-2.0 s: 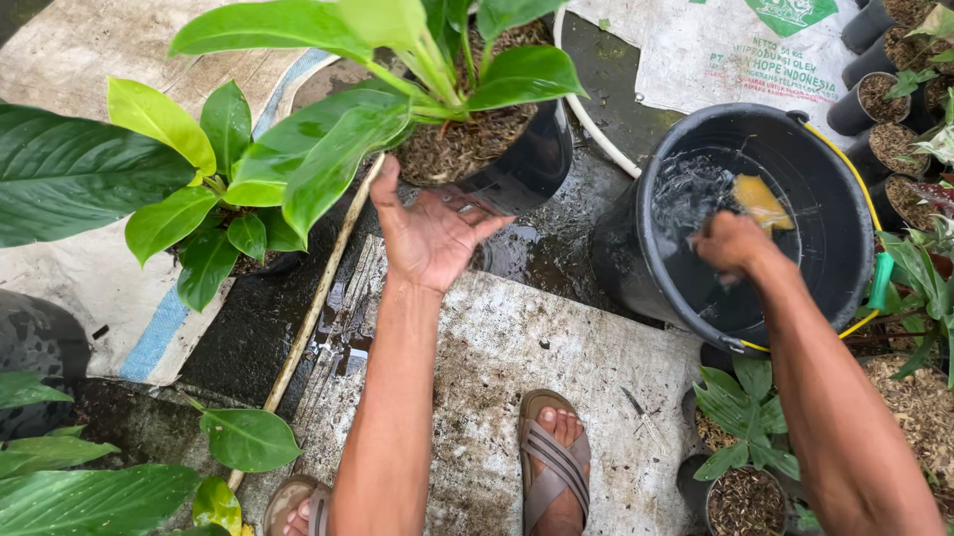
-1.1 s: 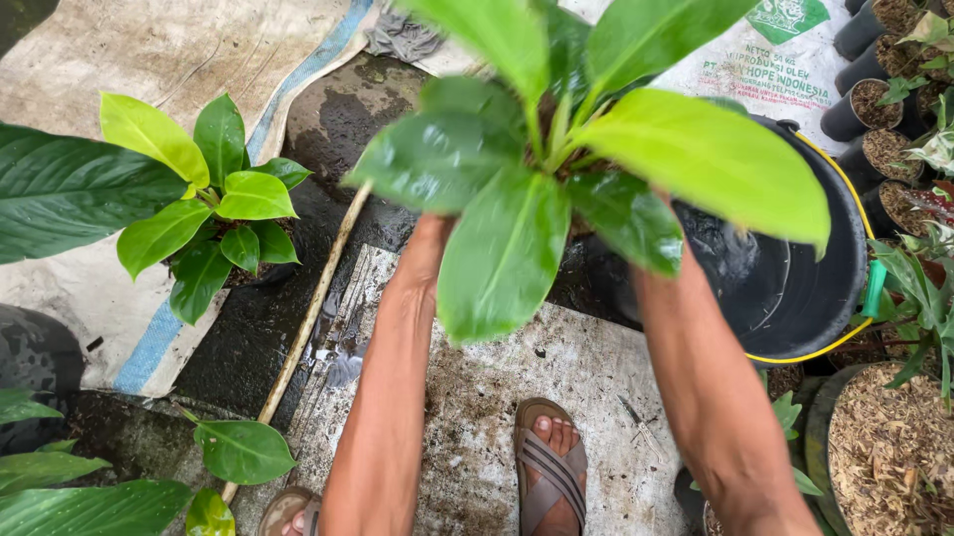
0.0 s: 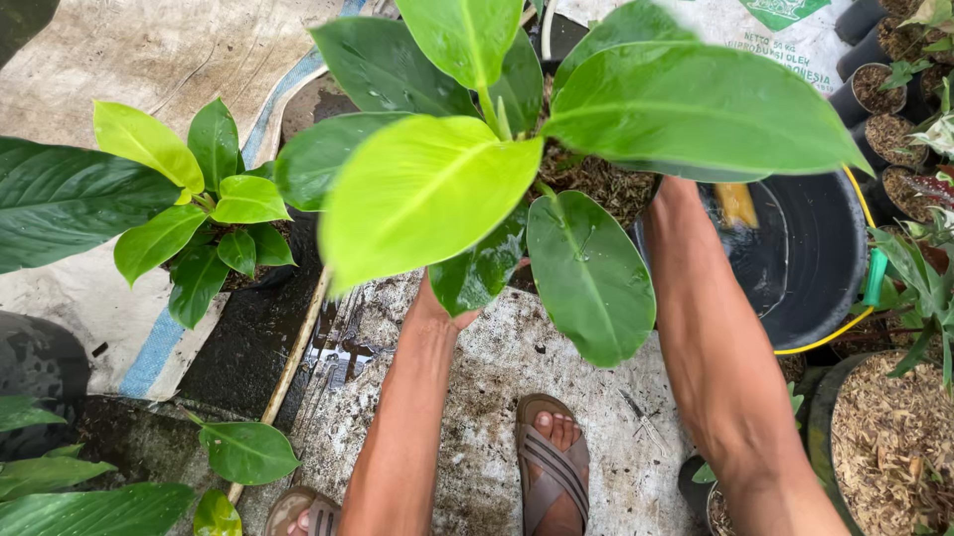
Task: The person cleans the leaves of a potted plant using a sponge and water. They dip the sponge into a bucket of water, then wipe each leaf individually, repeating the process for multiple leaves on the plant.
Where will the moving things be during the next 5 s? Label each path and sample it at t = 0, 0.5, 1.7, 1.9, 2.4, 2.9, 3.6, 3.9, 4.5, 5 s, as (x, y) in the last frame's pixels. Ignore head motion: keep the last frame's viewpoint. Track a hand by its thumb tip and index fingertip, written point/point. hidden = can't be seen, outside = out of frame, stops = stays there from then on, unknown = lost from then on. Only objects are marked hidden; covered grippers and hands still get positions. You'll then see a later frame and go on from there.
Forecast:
green leafy plant in black pot: (549, 156) (434, 109) (534, 131) (529, 138) (498, 156) (489, 129) (542, 174) (463, 136) (476, 104) (536, 104)
left hand: (452, 236)/(501, 196) (382, 188)/(430, 158) (493, 206)/(457, 184) (481, 212)/(472, 183) (470, 223)/(489, 198) (479, 227)/(483, 188) (428, 236)/(470, 204) (375, 207)/(426, 171) (425, 164)/(478, 164) (459, 161)/(477, 154)
right hand: (623, 116)/(605, 97) (663, 179)/(671, 188) (659, 127)/(612, 98) (659, 131)/(620, 97) (587, 159)/(590, 129) (649, 6)/(573, 36) (615, 89)/(598, 75) (620, 159)/(621, 153) (636, 149)/(609, 138) (675, 48)/(584, 59)

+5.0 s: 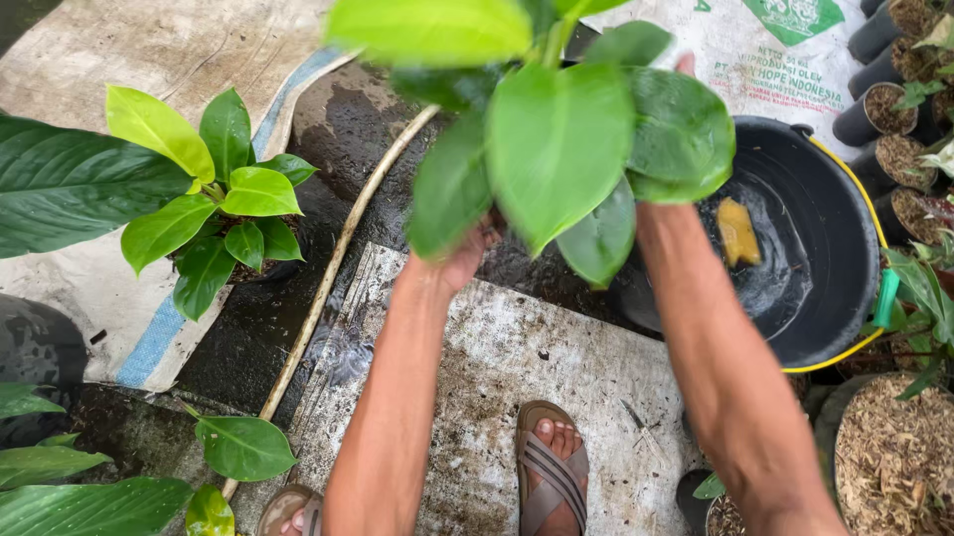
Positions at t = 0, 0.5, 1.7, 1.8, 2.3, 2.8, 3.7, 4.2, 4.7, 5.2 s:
green leafy plant in black pot: (555, 112) (574, 121) (485, 157) (468, 157) (499, 140) (475, 139) (489, 183) (437, 140) (447, 134) (466, 140)
left hand: (473, 166)/(491, 158) (494, 209)/(509, 177) (385, 209)/(426, 193) (381, 208)/(414, 191) (408, 198)/(461, 180) (387, 207)/(429, 177) (430, 222)/(444, 212) (365, 191)/(393, 168) (387, 192)/(409, 168) (386, 203)/(407, 180)
right hand: (700, 62)/(606, 68) (722, 148)/(655, 95) (567, 142)/(552, 130) (624, 161)/(604, 170) (670, 176)/(628, 174) (576, 153)/(565, 156) (583, 206)/(574, 198) (618, 149)/(599, 164) (696, 178)/(671, 185) (699, 232)/(703, 252)

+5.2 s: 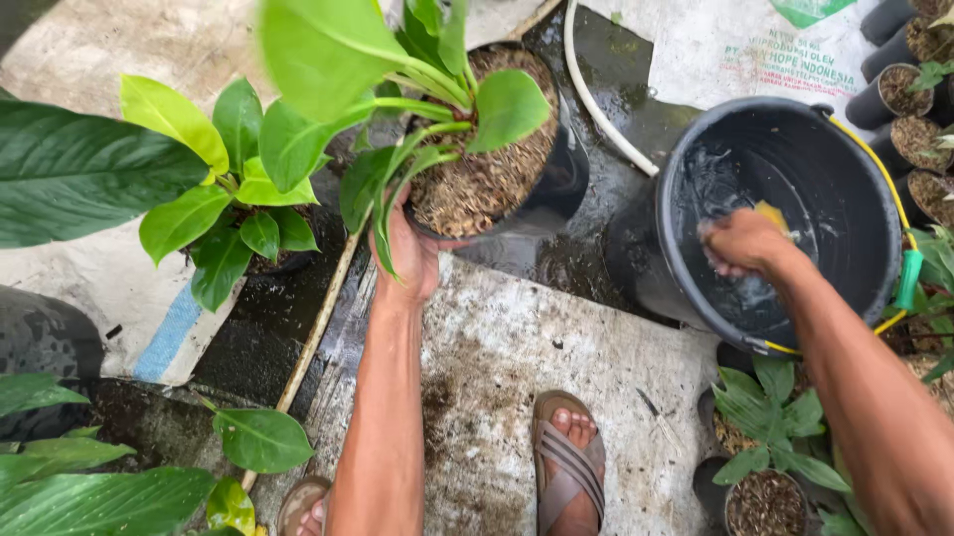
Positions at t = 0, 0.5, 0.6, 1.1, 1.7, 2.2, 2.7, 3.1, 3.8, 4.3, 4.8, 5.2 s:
green leafy plant in black pot: (470, 127) (498, 137) (488, 125) (487, 119) (522, 159) (531, 162) (506, 159) (503, 139) (462, 121) (523, 162) (493, 128) (493, 108)
yellow sponge: (772, 219) (772, 219) (772, 219) (772, 219) (797, 240) (796, 244) (793, 254) stops
left hand: (390, 189)/(411, 167) (406, 190)/(426, 178) (401, 194)/(415, 173) (391, 193)/(408, 173) (463, 207)/(463, 203) (479, 213)/(478, 214) (425, 208)/(435, 208) (414, 185)/(422, 169) (391, 171)/(402, 163) (457, 193)/(456, 186) (428, 181)/(441, 166) (411, 188)/(418, 174)
right hand: (702, 219)/(707, 239) (626, 60)/(565, 68) (591, 62)/(560, 88) (566, 43)/(537, 87) (794, 220)/(807, 202) (724, 267)/(730, 247) (690, 233)/(681, 218) (724, 176)/(710, 198) (659, 95)/(672, 106) (720, 260)/(723, 231) (669, 161)/(644, 138) (619, 49)/(577, 15)

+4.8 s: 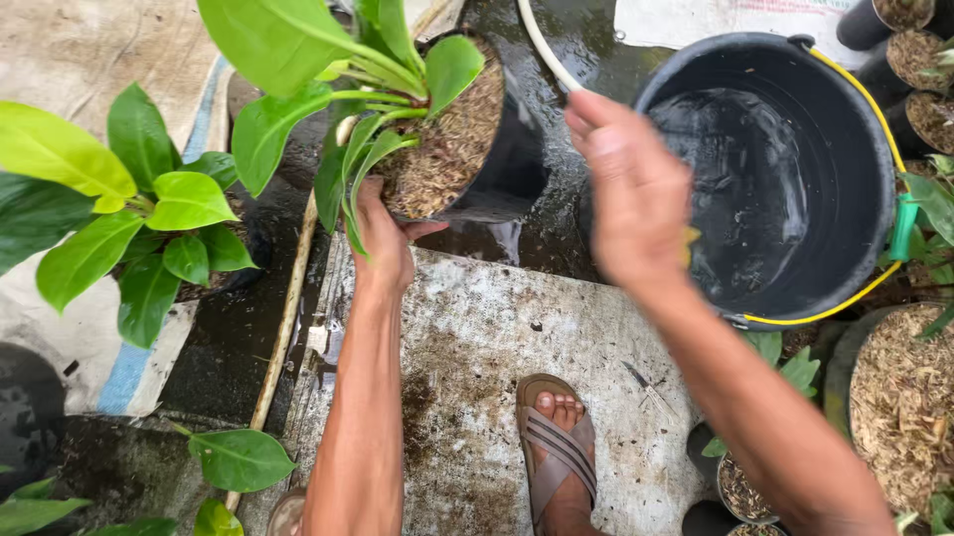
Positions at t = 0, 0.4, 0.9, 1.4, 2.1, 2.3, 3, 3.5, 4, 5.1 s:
green leafy plant in black pot: (429, 113) (417, 96) (454, 138) (483, 139) (483, 123) stops
yellow sponge: (689, 243) (689, 243) (689, 243) (669, 194) (411, 335) (348, 366) (357, 219) (292, 278) (336, 235) (409, 350)
left hand: (372, 178)/(387, 158) (354, 189)/(363, 170) (412, 201)/(406, 189) (435, 190)/(434, 185) (443, 232)/(446, 224) (448, 221)/(448, 213) (494, 155)/(499, 161) (460, 174)/(482, 182) (487, 188)/(478, 174) (453, 179)/(465, 172)
right hand: (612, 142)/(589, 111) (539, 15)/outside (674, 201)/(683, 156) (694, 224)/(684, 189) (605, 217)/(582, 177) (511, 247)/(479, 206) (519, 127)/(513, 90) (501, 169)/(487, 133) (497, 174)/(465, 158) (534, 285)/(516, 274)

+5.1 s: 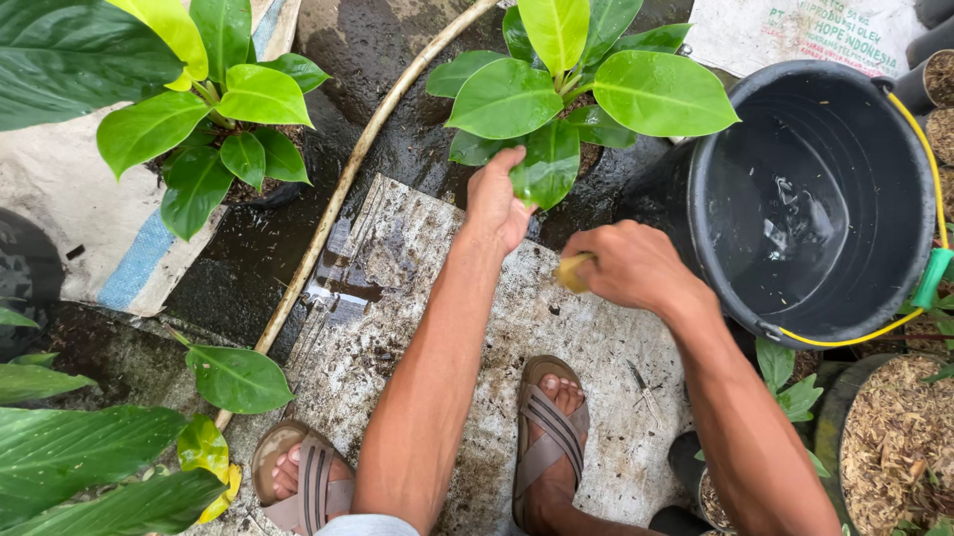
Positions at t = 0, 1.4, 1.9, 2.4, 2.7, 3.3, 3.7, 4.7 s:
yellow sponge: (575, 271) (523, 163) (556, 214) (566, 240) (594, 235) (596, 181) (567, 132) (616, 189)
left hand: (520, 148)/(531, 144) (517, 171)/(527, 150) (535, 157)/(541, 158) (560, 174)/(509, 160) (607, 203)/(600, 124) (541, 118)/(549, 103) (557, 90)/(556, 110) (567, 73)/(543, 85)
right hand: (586, 266)/(567, 253) (554, 185)/(531, 170) (563, 185)/(550, 174) (580, 234)/(565, 216) (606, 229)/(598, 215) (612, 179)/(604, 162) (571, 133)/(577, 110) (645, 181)/(637, 160)

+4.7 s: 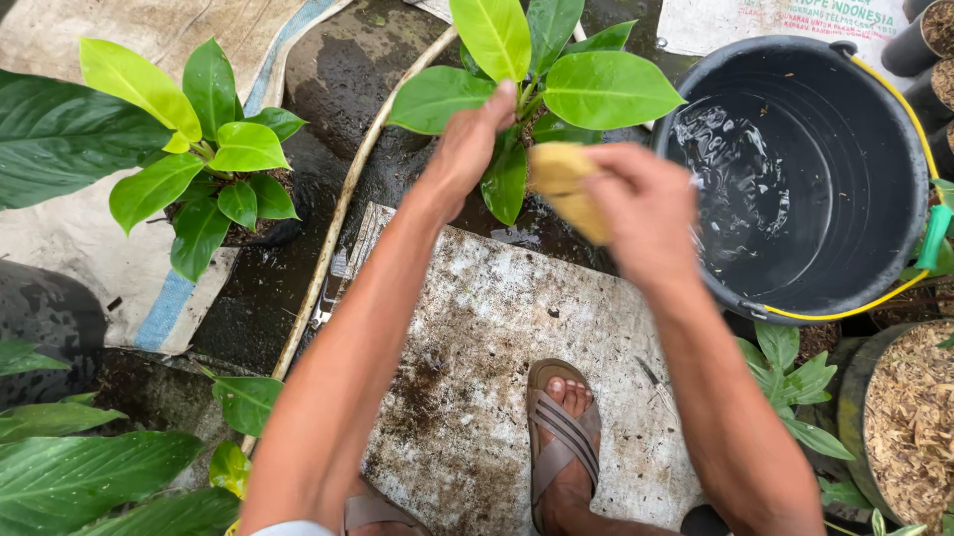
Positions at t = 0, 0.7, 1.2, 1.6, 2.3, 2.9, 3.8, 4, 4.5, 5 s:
yellow sponge: (569, 189) (742, 192) (502, 174) (496, 127) (475, 257) (492, 198) (799, 230) (758, 237) hidden hidden
left hand: (512, 87)/(501, 100) (436, 178)/(423, 148) (479, 163)/(489, 158) (470, 177)/(488, 153) (477, 167)/(485, 158) (487, 167)/(470, 181) (338, 78)/(413, 47) (356, 50)/(413, 44) outside (439, 18)/(448, 17)
right hand: (595, 178)/(586, 159) (727, 209)/(725, 184) (495, 176)/(490, 150) (505, 141)/(503, 122) (491, 249)/(479, 236) (501, 180)/(492, 173) (776, 218)/(796, 201) (752, 232)/(754, 212) (513, 3)/(529, 9) unknown

